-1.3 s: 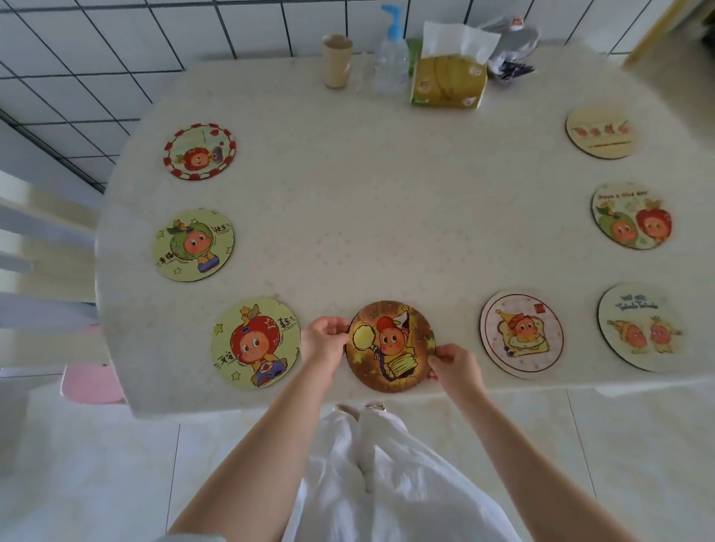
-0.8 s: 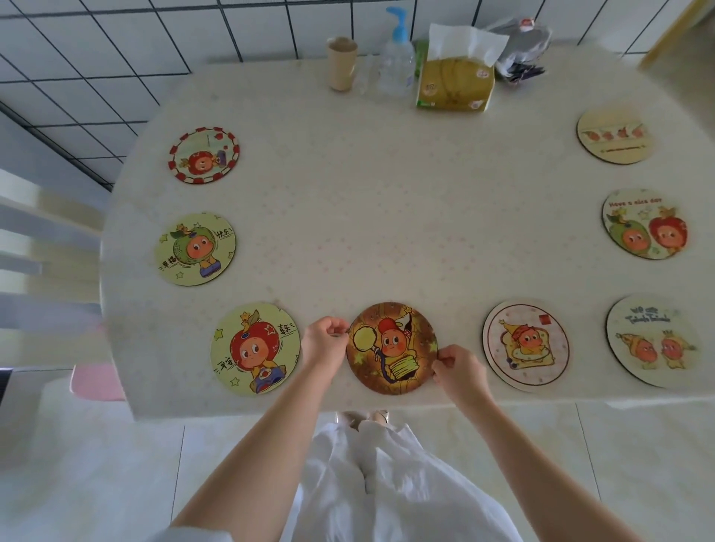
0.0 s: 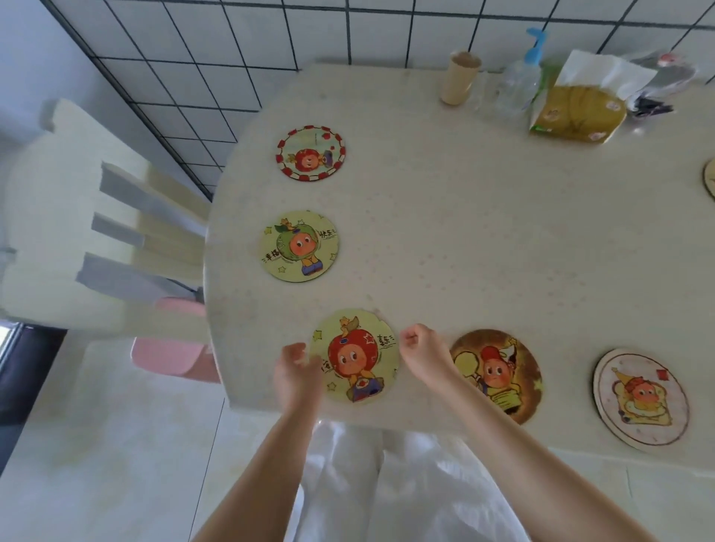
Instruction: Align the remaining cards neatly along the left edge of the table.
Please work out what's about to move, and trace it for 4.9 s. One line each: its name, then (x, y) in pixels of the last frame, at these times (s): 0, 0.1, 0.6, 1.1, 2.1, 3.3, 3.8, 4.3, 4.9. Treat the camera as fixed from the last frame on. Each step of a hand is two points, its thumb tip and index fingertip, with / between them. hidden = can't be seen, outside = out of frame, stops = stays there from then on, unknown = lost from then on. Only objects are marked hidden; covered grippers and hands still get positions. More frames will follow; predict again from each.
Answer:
left hand: (310, 361)/(302, 345) (309, 361)/(303, 345) (307, 347)/(317, 336) (300, 345)/(310, 333) (258, 259)/(266, 244) (264, 220)/(269, 209) (275, 161)/(275, 150) (296, 169)/(287, 168) (289, 144)/(284, 127)
right hand: (404, 341)/(402, 335) (401, 344)/(401, 336) (394, 355)/(393, 350) (390, 369)/(389, 357) (342, 245)/(340, 240) (362, 213)/(354, 212) (349, 136)/(351, 134) (327, 117)/(325, 119) (348, 156)/(346, 155)

